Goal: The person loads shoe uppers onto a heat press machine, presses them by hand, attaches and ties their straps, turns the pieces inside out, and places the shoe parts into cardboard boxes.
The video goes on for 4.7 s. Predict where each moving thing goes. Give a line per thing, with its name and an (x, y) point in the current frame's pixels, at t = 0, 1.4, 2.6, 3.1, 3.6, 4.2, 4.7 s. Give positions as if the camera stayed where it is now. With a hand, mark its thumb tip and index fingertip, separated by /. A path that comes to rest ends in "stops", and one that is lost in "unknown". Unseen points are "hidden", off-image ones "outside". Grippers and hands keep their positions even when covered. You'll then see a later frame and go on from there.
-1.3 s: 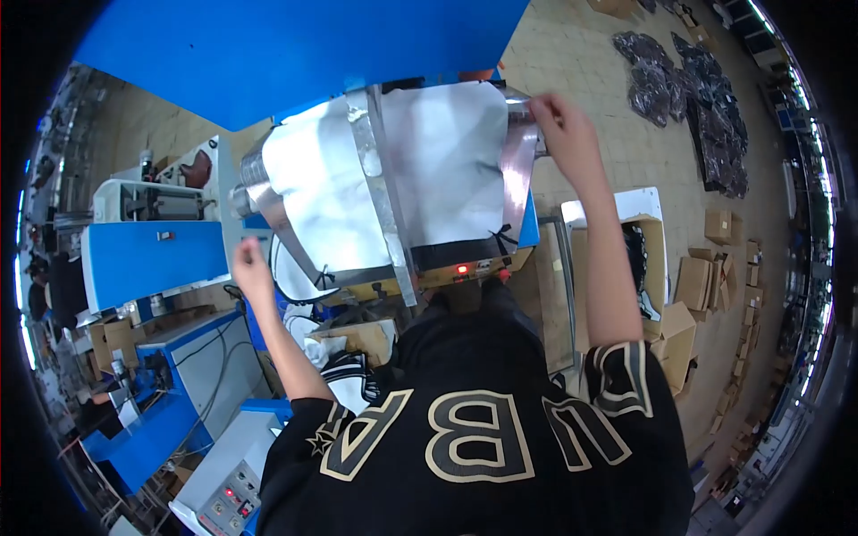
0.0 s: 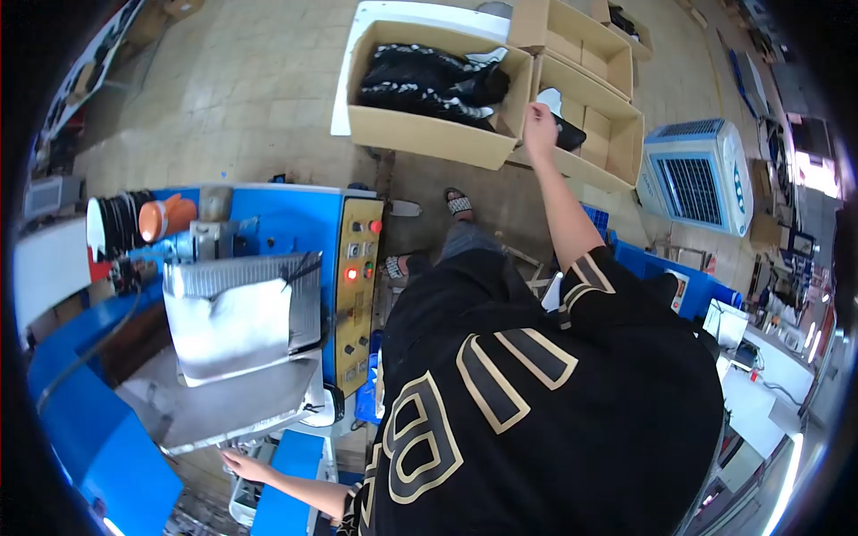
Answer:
black shoe upper with white lining: (559, 121) (357, 312) (219, 389) (207, 368) (207, 363) (202, 369) (203, 369)
left hand: (223, 452)/(220, 450) (334, 326)/(330, 321) (211, 403)/(188, 407) (218, 382)/(186, 384) (225, 384)/(198, 373) (220, 390)/(198, 372) (220, 391)/(196, 373)
right hand: (527, 108)/(528, 104) (334, 308)/(321, 284) (213, 381)/(187, 384) (216, 361)/(177, 366) (217, 356)/(186, 350) stops

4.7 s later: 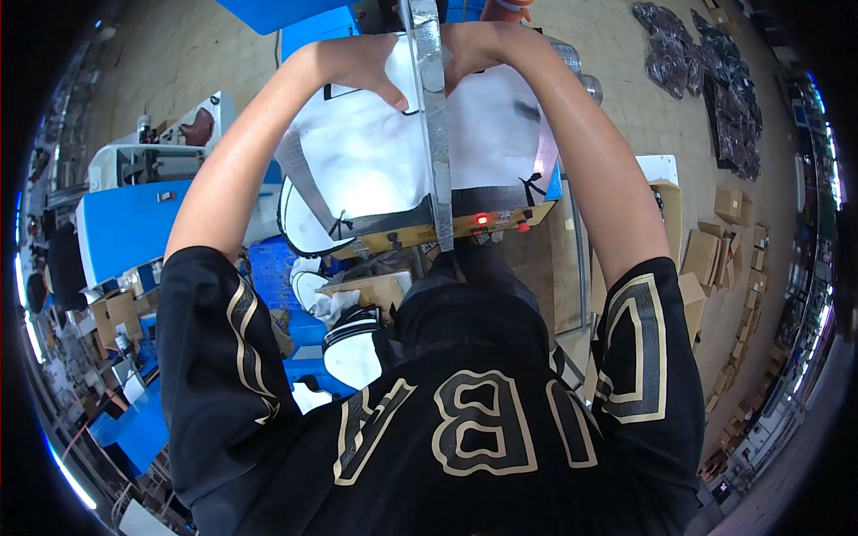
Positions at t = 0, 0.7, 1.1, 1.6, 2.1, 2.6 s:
left hand: (393, 106)/(397, 61) (397, 107)/(403, 59) (397, 109)/(404, 53) (396, 107)/(397, 55) (399, 102)/(388, 76) (394, 53)/(392, 60)
right hand: (445, 101)/(426, 42) (447, 90)/(435, 56) (445, 97)/(422, 45) (444, 95)/(423, 47) (446, 95)/(425, 43) (430, 41)/(427, 32)

